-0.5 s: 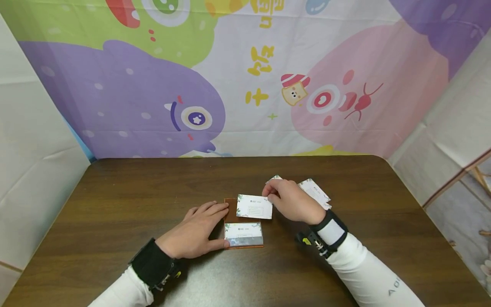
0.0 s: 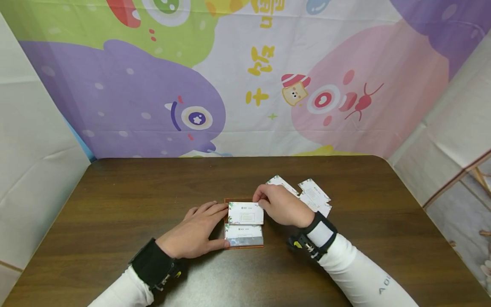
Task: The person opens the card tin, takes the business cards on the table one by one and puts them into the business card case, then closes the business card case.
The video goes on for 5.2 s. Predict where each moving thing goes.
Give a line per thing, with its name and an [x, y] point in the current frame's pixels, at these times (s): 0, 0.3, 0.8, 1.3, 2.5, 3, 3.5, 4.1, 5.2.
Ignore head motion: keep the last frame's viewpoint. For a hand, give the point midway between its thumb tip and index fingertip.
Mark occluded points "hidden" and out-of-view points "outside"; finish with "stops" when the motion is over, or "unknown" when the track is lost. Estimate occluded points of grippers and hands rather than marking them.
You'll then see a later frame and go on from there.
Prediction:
white floral business card: [245, 213] [243, 217] [243, 223] [243, 228] stops
right hand: [255, 199] [252, 202] [251, 207] [251, 213] [251, 219] [255, 213] [271, 199] [290, 191] [310, 190]

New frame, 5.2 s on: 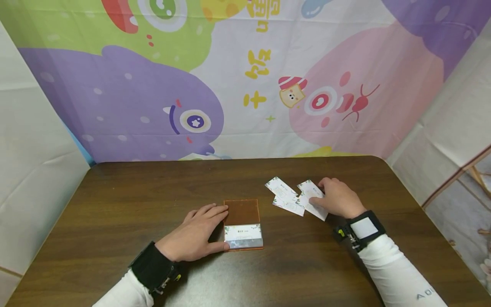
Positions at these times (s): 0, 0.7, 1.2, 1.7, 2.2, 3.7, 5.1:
white floral business card: [311, 191] [312, 190] [311, 190] [308, 188] [302, 186] [263, 198] [242, 218]
right hand: [309, 191] [310, 192] [313, 187] [313, 182] [307, 181] [268, 188] [245, 203]

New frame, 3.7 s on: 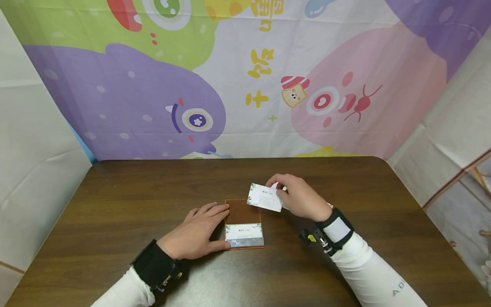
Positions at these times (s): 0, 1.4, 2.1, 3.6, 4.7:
white floral business card: [265, 197] [243, 217] [244, 224] [244, 232] [244, 232]
right hand: [270, 187] [246, 203] [246, 209] [248, 221] [260, 211]

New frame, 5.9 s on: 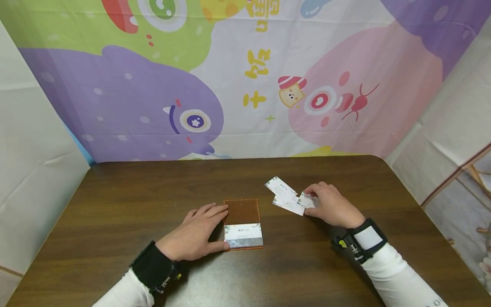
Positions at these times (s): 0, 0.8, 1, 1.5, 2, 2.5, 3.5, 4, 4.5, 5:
white floral business card: [309, 202] [314, 203] [314, 204] [314, 203] [314, 202] [310, 197] [280, 196] [262, 201] [249, 208] [242, 214]
right hand: [300, 200] [311, 203] [312, 204] [312, 204] [317, 197] [316, 191] [288, 187] [270, 191] [256, 197] [249, 201]

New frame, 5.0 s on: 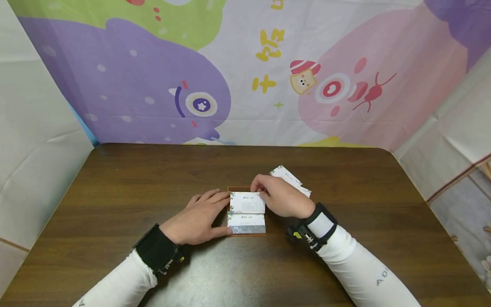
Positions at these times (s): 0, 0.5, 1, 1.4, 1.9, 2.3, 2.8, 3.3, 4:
white floral business card: [247, 203] [246, 207] [246, 213] [246, 217] stops
right hand: [253, 190] [251, 193] [252, 199] [252, 202] [252, 207] [251, 208] [252, 210] [253, 205] [264, 192]

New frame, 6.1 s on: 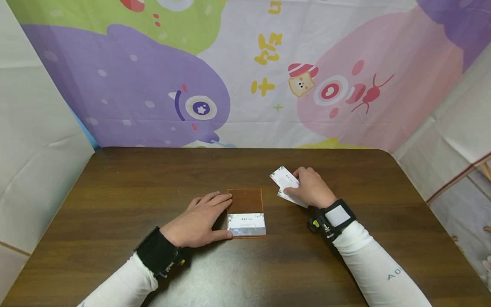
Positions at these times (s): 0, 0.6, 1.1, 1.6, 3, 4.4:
white floral business card: [285, 179] [282, 179] [277, 178] [269, 183] [246, 205] [245, 217]
right hand: [286, 182] [288, 175] [285, 172] [276, 176] [252, 194] [251, 204]

